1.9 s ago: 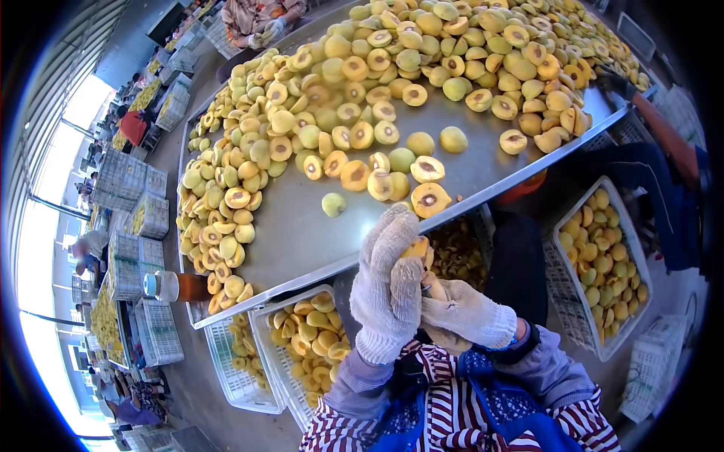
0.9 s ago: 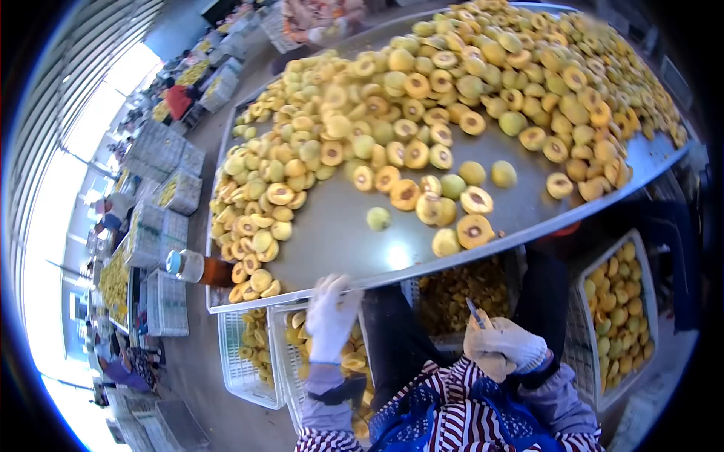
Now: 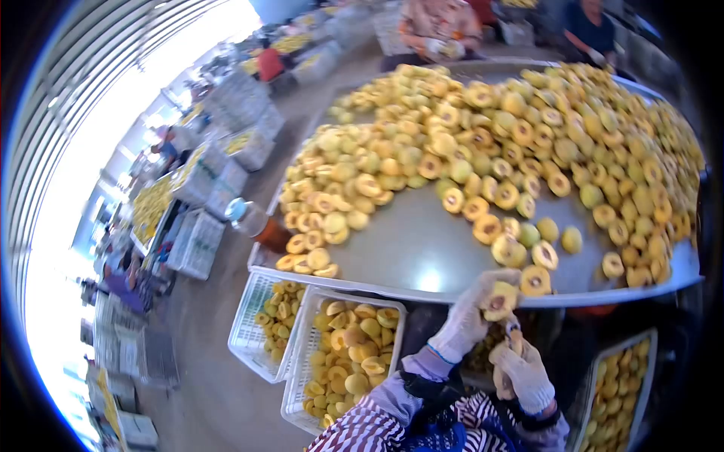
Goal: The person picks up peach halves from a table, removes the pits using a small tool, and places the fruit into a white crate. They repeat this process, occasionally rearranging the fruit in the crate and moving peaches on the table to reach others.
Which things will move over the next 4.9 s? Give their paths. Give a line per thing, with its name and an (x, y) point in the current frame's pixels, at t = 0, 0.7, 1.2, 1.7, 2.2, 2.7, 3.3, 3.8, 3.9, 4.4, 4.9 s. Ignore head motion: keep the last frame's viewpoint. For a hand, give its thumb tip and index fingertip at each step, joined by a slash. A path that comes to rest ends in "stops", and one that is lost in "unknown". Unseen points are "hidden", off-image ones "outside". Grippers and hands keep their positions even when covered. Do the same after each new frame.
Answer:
small pitting tool with metal loop: (514, 333) (510, 344) (519, 362) (522, 355) (533, 358) (532, 350) (517, 343) (522, 350) (522, 350) (541, 359) (531, 379)
small green peach half: (499, 301) (525, 319) (526, 335) (527, 352) hidden hidden hidden hidden hidden hidden hidden
pale yellow peach half: (508, 281) (508, 281) (508, 281) (508, 281) (508, 281) (506, 276) (488, 271) (506, 322) (511, 327) (534, 337) (542, 351)
left hand: (487, 278)/(509, 277) (517, 305)/(529, 296) (546, 325)/(546, 319) (524, 323)/(548, 335) (414, 309)/(410, 301) (512, 282)/(515, 272) (476, 257)/(489, 250) (507, 300)/(523, 286) (515, 305)/(527, 288) (547, 349)/(551, 310) (565, 366)/(577, 333)
right hand: (497, 353)/(497, 358) (494, 360)/(492, 366) (512, 368)/(503, 383) (516, 373)/(499, 366) (529, 374)/(528, 383) (519, 375)/(520, 386) (503, 361)/(505, 366) (507, 364)/(509, 348) (507, 364)/(511, 343) (524, 374)/(515, 377) (533, 380)/(532, 402)

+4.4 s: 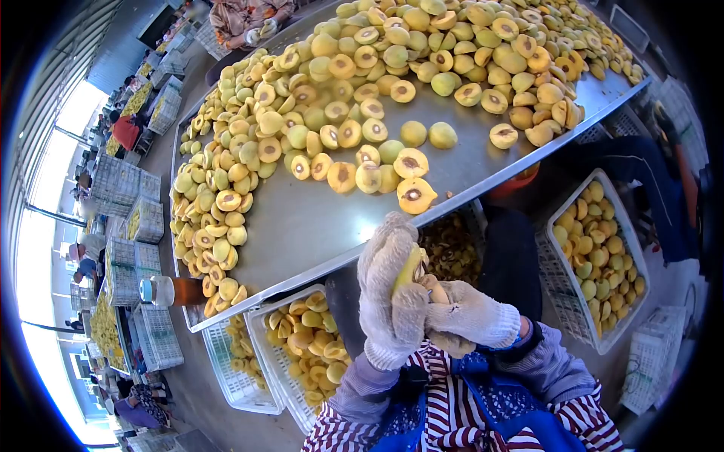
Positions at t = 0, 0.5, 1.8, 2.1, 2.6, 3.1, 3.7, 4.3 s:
small pitting tool with metal loop: (433, 288) (439, 313) (449, 266) (423, 266) (408, 283) (401, 287) (379, 254) (374, 221)
pale yellow peach half: (409, 269) (427, 280) hidden hidden hidden hidden hidden hidden
pale peach half with red pit: (368, 177) (368, 177) (380, 213) (392, 244) (370, 229) (293, 206) stops
left hand: (411, 286)/(395, 237) (449, 295)/(447, 247) (387, 190)/(375, 178) (353, 212)/(395, 200) (342, 230)/(338, 212) (302, 308)/(292, 302) (323, 395)/(312, 393) (303, 362)/(291, 351)
right hand: (417, 315)/(416, 320) (442, 313)/(456, 336) (441, 286)/(441, 292) (414, 283)/(414, 277) (397, 307)/(405, 308) (394, 306)/(402, 307) (375, 265)/(388, 272) (373, 232)/(387, 241)

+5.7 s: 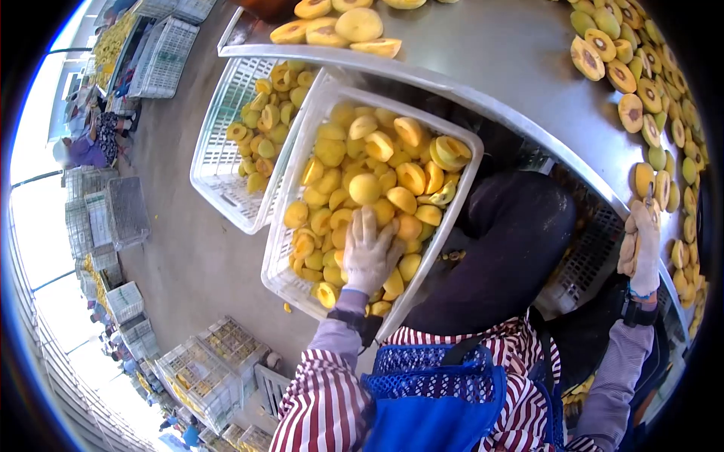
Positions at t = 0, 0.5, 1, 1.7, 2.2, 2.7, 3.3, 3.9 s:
small pitting tool with metal loop: (649, 201) (646, 198) (645, 199) (644, 197) (645, 208) (644, 264) (661, 298) (660, 323)
orange peach half with pit: (631, 113) (631, 113) (631, 113) (631, 113) (631, 113) (631, 113) (660, 169) (672, 311)
left hand: (396, 248)/(389, 226) (403, 253)/(397, 231) (461, 163)/(449, 128) (393, 217)/(379, 187) (404, 281)/(381, 247) (658, 199)/(670, 168) (671, 185)/(662, 161) unknown
right hand: (640, 200)/(640, 219) (634, 198)/(633, 224) (633, 200)/(631, 228) (633, 198)/(631, 226) (637, 203)/(631, 229) (641, 277)/(628, 259) (660, 314)/(650, 295) (658, 340)/(650, 321)

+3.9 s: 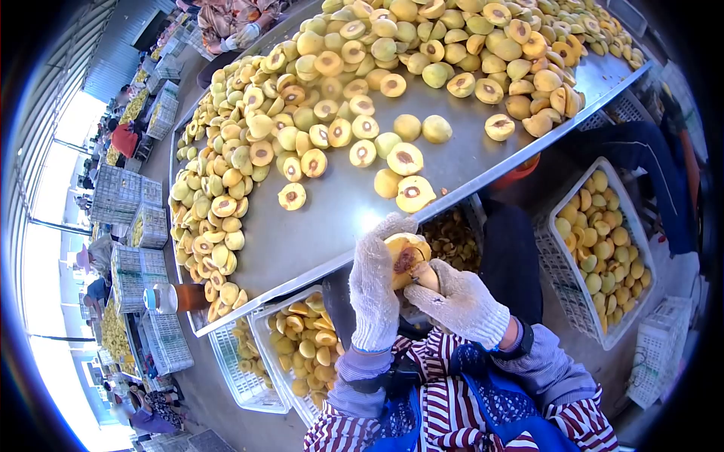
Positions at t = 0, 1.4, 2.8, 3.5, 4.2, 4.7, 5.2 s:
small pitting tool with metal loop: (422, 271) (415, 299) (446, 254) (424, 283) (434, 293) (435, 302) (443, 279)
yellow peach half: (388, 183) (389, 186) (405, 267) (411, 265) (441, 272) (339, 291) hidden
left hand: (377, 243)/(395, 226) (388, 199)/(390, 175) (402, 264)/(403, 237) (384, 266)/(394, 229) (429, 260)/(444, 246) (301, 272)/(334, 262) (423, 191)/(395, 175)
right hand: (408, 293)/(418, 280) (410, 326)/(418, 331) (426, 279)/(421, 270) (406, 302)/(408, 306) (429, 310)/(446, 337) (439, 329)/(452, 350) (436, 311)/(446, 326)

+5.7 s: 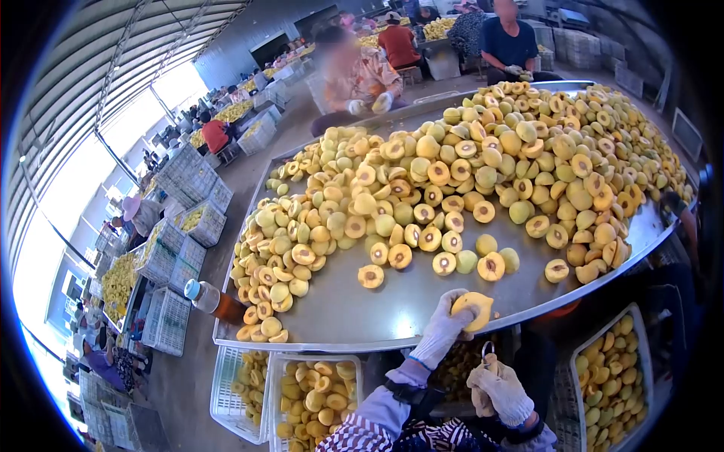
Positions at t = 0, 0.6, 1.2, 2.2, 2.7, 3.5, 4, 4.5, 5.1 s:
small pitting tool with metal loop: (489, 357) (463, 370) (496, 355) (481, 352) (479, 355) (432, 382) (448, 386) (458, 397) (473, 372)
large pointed peach half: (473, 311) (467, 356) (454, 360) (425, 380) (426, 384) (405, 377) (446, 372) (478, 384) hidden
left hand: (471, 305)/(466, 295) (443, 341)/(456, 325) (458, 356)/(444, 324) (451, 369)/(431, 349) (456, 372)/(436, 348) (390, 363)/(410, 338) (431, 377)/(433, 346) (447, 385)/(475, 354) (351, 371)/(343, 362)
right hand: (472, 374)/(472, 380) (449, 381)/(446, 383) (475, 363)/(478, 364) (455, 359)/(461, 360) (454, 363)/(461, 357) (417, 397)/(428, 379) (431, 399)/(430, 414) (460, 405)/(458, 428) (466, 389)/(465, 407)

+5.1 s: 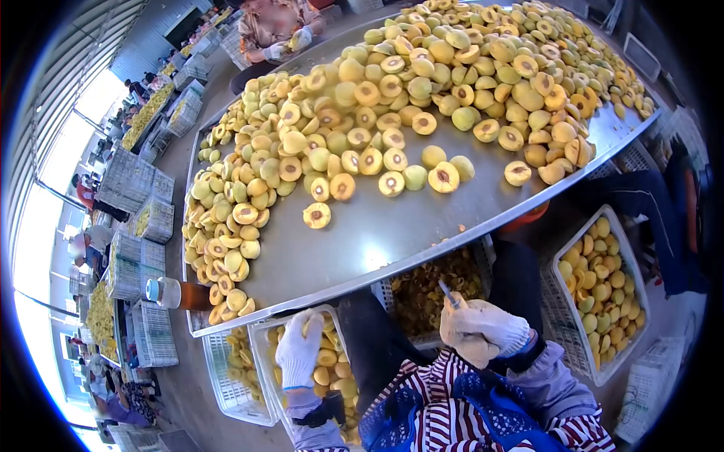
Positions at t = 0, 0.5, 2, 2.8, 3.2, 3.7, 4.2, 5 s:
small pitting tool with metal loop: (450, 297) (456, 215) (460, 221) (462, 219) (440, 252) (455, 266) (433, 312) (431, 310)
large peach half with dark pit: (443, 177) (443, 177) (443, 177) (411, 236) (406, 262) (431, 314) (381, 309) (397, 313)
yellow-green peach half: (462, 168) (462, 168) (462, 168) (433, 219) (426, 228) stops
left hand: (321, 325)/(311, 317) (378, 210)/(367, 179) (443, 136)/(434, 119) (428, 208)/(424, 182) (425, 279)/(410, 247) (440, 323)/(432, 287) (346, 300)/(375, 277) (356, 313)/(388, 274)
right hand: (447, 319)/(453, 339) (446, 223)/(449, 234) (447, 229)/(450, 238) (451, 227)/(452, 237) (436, 264)/(432, 274) (449, 277)/(440, 273) (420, 334)/(422, 323) (414, 327)/(424, 319)

